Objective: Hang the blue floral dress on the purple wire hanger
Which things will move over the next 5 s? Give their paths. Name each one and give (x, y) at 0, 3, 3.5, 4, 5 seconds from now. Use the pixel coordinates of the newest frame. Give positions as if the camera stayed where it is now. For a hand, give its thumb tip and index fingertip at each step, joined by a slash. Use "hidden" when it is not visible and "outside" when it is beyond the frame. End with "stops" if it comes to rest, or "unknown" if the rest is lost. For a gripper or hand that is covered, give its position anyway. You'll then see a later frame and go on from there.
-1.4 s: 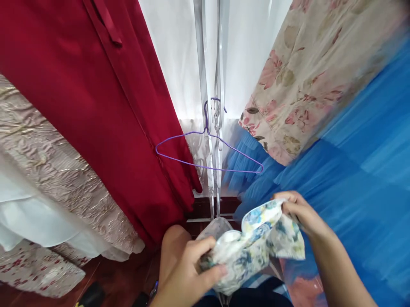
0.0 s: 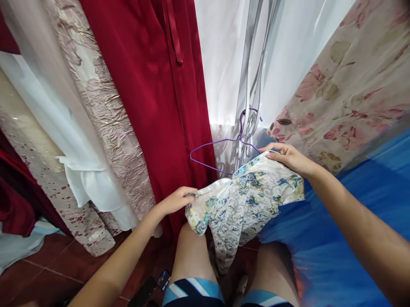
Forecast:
blue floral dress: (240, 205) hidden (234, 197) (232, 201) (242, 195)
right hand: (265, 154)/(260, 152) (302, 215)/(310, 213) (243, 216)/(244, 221) (246, 226)/(250, 238) (262, 191)/(259, 201)

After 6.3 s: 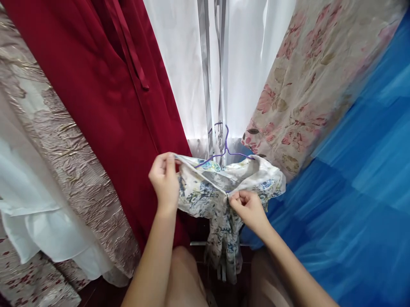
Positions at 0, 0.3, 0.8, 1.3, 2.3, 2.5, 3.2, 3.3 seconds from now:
blue floral dress: (222, 203) (230, 217) (245, 220) (247, 224) (244, 271) (256, 291) (231, 251) (223, 242)
left hand: (175, 158)/(178, 159) (184, 190)/(184, 191) (219, 204)/(222, 207) (219, 224)/(225, 217) (228, 256)/(232, 232) (235, 264)/(242, 263) (189, 232)/(187, 239) (180, 215)/(181, 221)
right hand: (230, 200)/(237, 206) (234, 218)/(239, 225) (254, 217)/(251, 204) (238, 224)/(231, 221) (247, 250)/(247, 251) (260, 272)/(259, 275) (256, 195)/(252, 182) (243, 189)/(240, 175)

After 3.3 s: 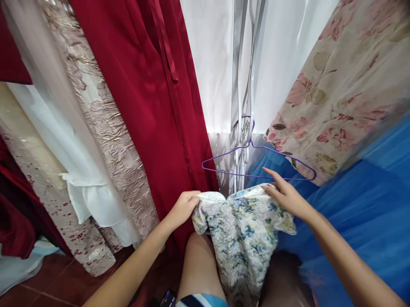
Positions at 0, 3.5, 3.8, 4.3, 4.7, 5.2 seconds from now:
blue floral dress: (242, 235) hidden hidden hidden (220, 222) (228, 210)
purple wire hanger: (254, 159) hidden hidden hidden (238, 161) (238, 161)

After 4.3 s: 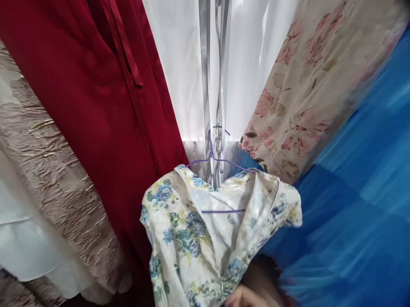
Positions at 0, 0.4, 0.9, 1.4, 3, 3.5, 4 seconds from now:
blue floral dress: hidden (196, 244) (205, 228) (207, 219) (220, 267) outside (233, 242)

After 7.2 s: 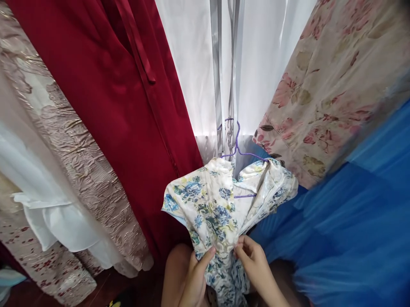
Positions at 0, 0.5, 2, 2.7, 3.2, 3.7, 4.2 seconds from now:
blue floral dress: (223, 217) (223, 217) (232, 225) (235, 212) (261, 228) (253, 278) (243, 252)
left hand: (216, 248)/(211, 233) (202, 247)/(189, 239) (237, 171)/(239, 174) (168, 169)/(172, 175) (243, 207)/(243, 214) (247, 263)/(263, 248) unknown
right hand: (234, 242)/(235, 249) (236, 253)/(243, 265) (241, 177)/(245, 188) (238, 214)/(244, 225) (266, 225)/(270, 239) (254, 247)/(239, 249) (260, 218)/(263, 221)

